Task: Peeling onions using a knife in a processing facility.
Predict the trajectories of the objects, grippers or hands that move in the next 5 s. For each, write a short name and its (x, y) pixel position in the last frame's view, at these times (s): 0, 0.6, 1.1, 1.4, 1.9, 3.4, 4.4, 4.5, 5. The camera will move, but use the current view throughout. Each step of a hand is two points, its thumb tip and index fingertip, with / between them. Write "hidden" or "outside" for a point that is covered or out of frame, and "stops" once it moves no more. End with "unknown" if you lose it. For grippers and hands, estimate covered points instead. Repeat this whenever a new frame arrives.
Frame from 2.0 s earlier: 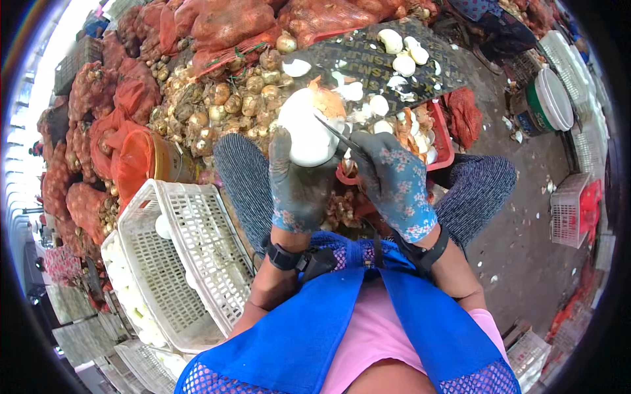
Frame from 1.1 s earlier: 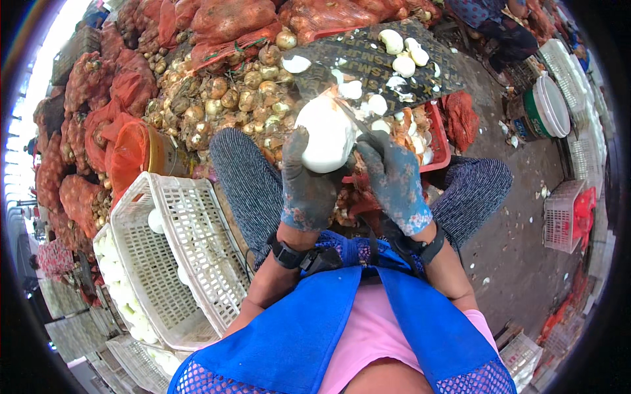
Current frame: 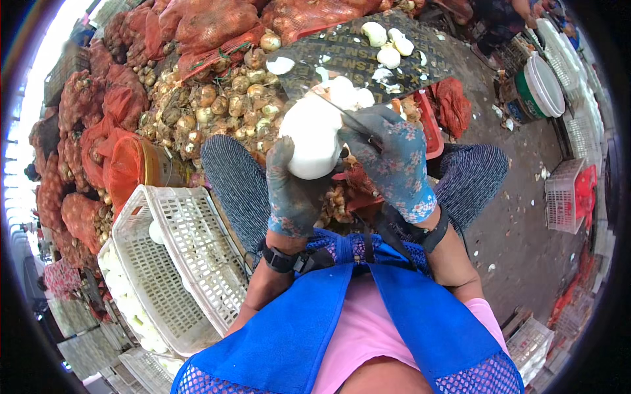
large white peeled onion: (311, 137) (315, 152) (303, 140) (314, 129) (298, 122) (291, 141) (311, 139) (313, 140) (311, 148)
curved dark knife: (355, 122) (407, 88) (380, 99) (383, 95) (366, 110) (356, 111) (367, 106) stops
left hand: (276, 140)/(307, 119) (258, 157)/(304, 129) (253, 149)/(295, 122) (261, 133)/(289, 100) (286, 146)/(277, 95) (329, 166)/(256, 122) (358, 171)/(281, 112) (357, 173)/(283, 115) (356, 182)/(281, 118)
right hand: (345, 140)/(347, 119) (377, 105)/(376, 110) (362, 116)/(363, 113) (355, 125)/(351, 108) (349, 143)/(355, 112) (337, 141)/(329, 131) (352, 139)/(343, 128) (353, 142)/(344, 132) (355, 151)/(352, 145)

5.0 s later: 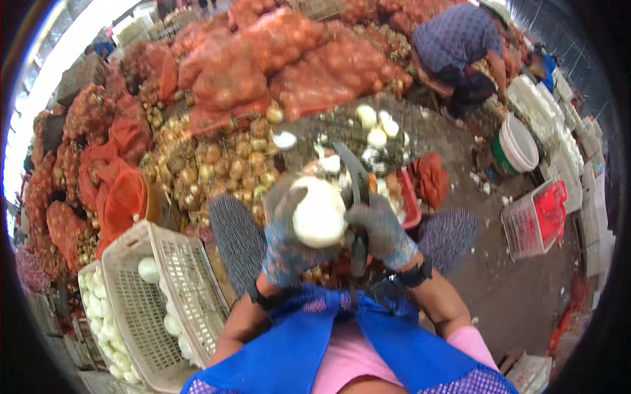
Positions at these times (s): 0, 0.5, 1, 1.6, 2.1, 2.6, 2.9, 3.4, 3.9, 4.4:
large white peeled onion: (318, 212) (294, 208) (284, 207) (284, 208) (301, 207) (297, 201) (303, 200) (247, 199) (292, 191) (324, 188)
curved dark knife: (359, 185) (374, 173) (372, 182) (323, 219) (363, 181) (333, 193) (327, 180) (240, 167) (336, 157) (358, 174)
left hand: (348, 240)/(300, 187) (276, 213)/(284, 190) (249, 207)/(279, 189) (259, 214)/(278, 191) (272, 202)/(295, 189) (297, 217)/(280, 184) (318, 228)/(289, 182) (301, 213)/(297, 188) (285, 204)/(279, 173) (320, 196)/(306, 169)
right hand: (349, 216)/(346, 213) (344, 209)/(346, 190) (359, 211)/(362, 196) (346, 232)/(330, 207) (350, 195)/(356, 189) (319, 221)/(330, 207) (317, 224)/(334, 220) (246, 215)/(261, 212) (322, 175)/(327, 159) (346, 193)/(337, 180)

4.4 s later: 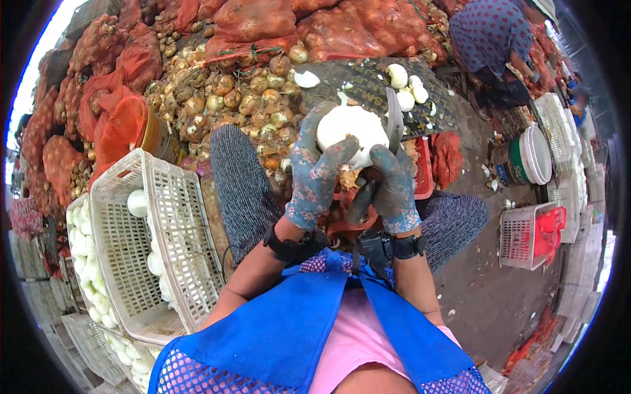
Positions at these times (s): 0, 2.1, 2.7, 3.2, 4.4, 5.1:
large white peeled onion: (352, 135) (378, 141) (422, 151) (409, 141) (407, 148) (433, 146)
curved dark knife: (393, 128) hidden hidden (381, 189) (383, 188) hidden
left hand: (348, 142)/(335, 109) (352, 152)/(352, 114) (337, 134)/(348, 120) (318, 129)/(334, 114) (322, 157)/(330, 144) (365, 134)/(353, 117)
right hand: (379, 145)/(366, 130) (241, 89)/(249, 56) (344, 108)/(343, 87) (422, 147)/(393, 131) (431, 152)/(401, 138) (427, 137)/(408, 115)

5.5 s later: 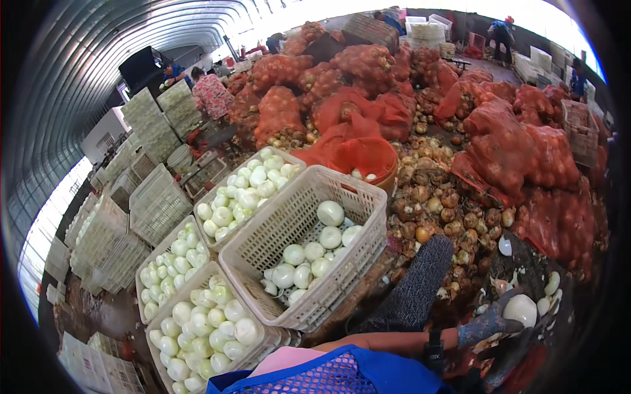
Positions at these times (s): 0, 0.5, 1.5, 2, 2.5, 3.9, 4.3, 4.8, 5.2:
large white peeled onion: (520, 311) (488, 273) hidden hidden hidden hidden hidden hidden hidden
curved dark knife: hidden hidden (511, 337) (502, 330) (498, 321) (495, 326) (488, 327) (491, 320) (494, 324)
brown-skinned onion: hidden hidden hidden hidden (428, 229) (494, 300) (494, 307) (494, 308) (497, 312)
left hand: (519, 325)/(522, 288) (479, 269)/(487, 257) (467, 203)/(467, 203) (425, 240)/(418, 224) (430, 232)/(424, 219) (489, 319)/(501, 289) (488, 322)/(495, 299) (489, 320)/(497, 299) (492, 324)/(502, 302)
right hand: (530, 333)/(535, 320) (525, 319)/(534, 311) (511, 336)/(506, 331) (498, 337)/(491, 336) (499, 325)/(491, 325) (484, 335)/(489, 332) (482, 335)/(487, 334) (483, 333)/(487, 330) (483, 331)/(487, 328)

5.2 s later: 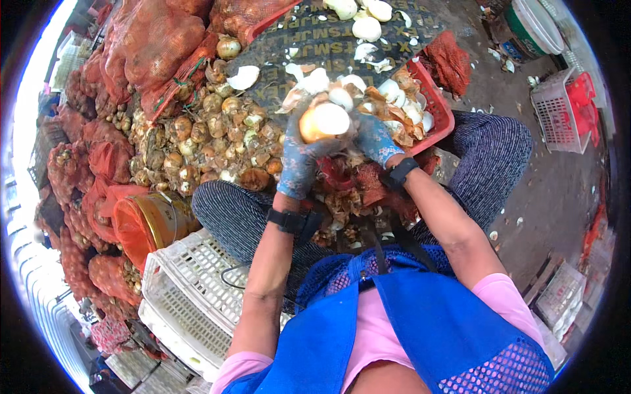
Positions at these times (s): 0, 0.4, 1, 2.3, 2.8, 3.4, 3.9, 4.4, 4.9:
curved dark knife: (349, 112) (357, 107) (357, 119) (328, 178) (348, 147) (324, 162) (339, 154) (343, 149) (336, 162)
brown-skinned onion: (324, 123) (288, 118) (322, 138) (265, 168) (296, 142) (269, 161) (280, 157) (287, 163) (276, 168)
left hand: (339, 140)/(313, 108) (298, 142)/(273, 99) (346, 174)/(285, 112) (257, 183)/(253, 144) (317, 159)/(277, 125) (269, 186)/(258, 145) (309, 175)/(247, 139) (274, 175)/(275, 139) (275, 188)/(257, 140)
right hand: (352, 129)/(350, 121) (354, 125)/(354, 124) (367, 130)/(350, 137) (355, 194)/(349, 176) (361, 175)/(359, 169) (352, 188)/(346, 173) (357, 182)/(357, 173) (371, 177)/(367, 166) (362, 185)/(361, 173)

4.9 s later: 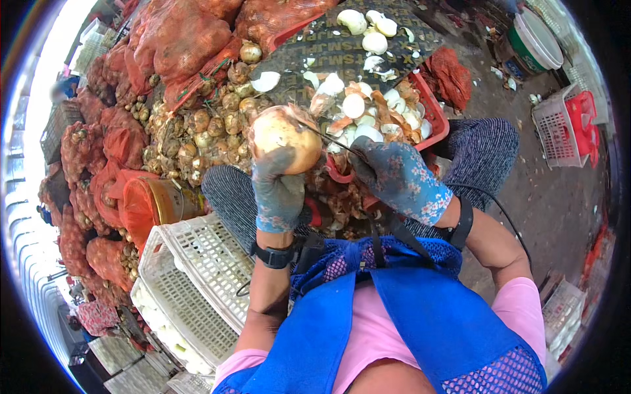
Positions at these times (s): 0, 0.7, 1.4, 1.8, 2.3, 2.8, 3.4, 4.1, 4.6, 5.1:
curved dark knife: (337, 143) (350, 135) (368, 110) (385, 98) (387, 88) (349, 140) (325, 162) (334, 157) (324, 119) (319, 131)
brown-skinned onion: (287, 140) (318, 143) (317, 157) (340, 152) (338, 183) (295, 161) (266, 160) (271, 168) (284, 170) (291, 174)
left hand: (284, 152)/(274, 119) (294, 143)/(325, 125) (298, 170)/(311, 140) (313, 152)/(339, 139) (300, 173)/(325, 153) (279, 183)/(273, 147) (275, 179)/(237, 146) (282, 181)/(242, 156) (301, 184)/(249, 149) (320, 193)/(263, 152)
right hand: (358, 164)/(358, 154) (366, 160)/(362, 147) (350, 133)/(348, 141) (359, 132)/(362, 118) (359, 120)/(365, 113) (354, 170)/(353, 150) (354, 179)/(347, 161) (337, 188)/(332, 185) (331, 154)/(331, 128) (327, 156)/(328, 136)

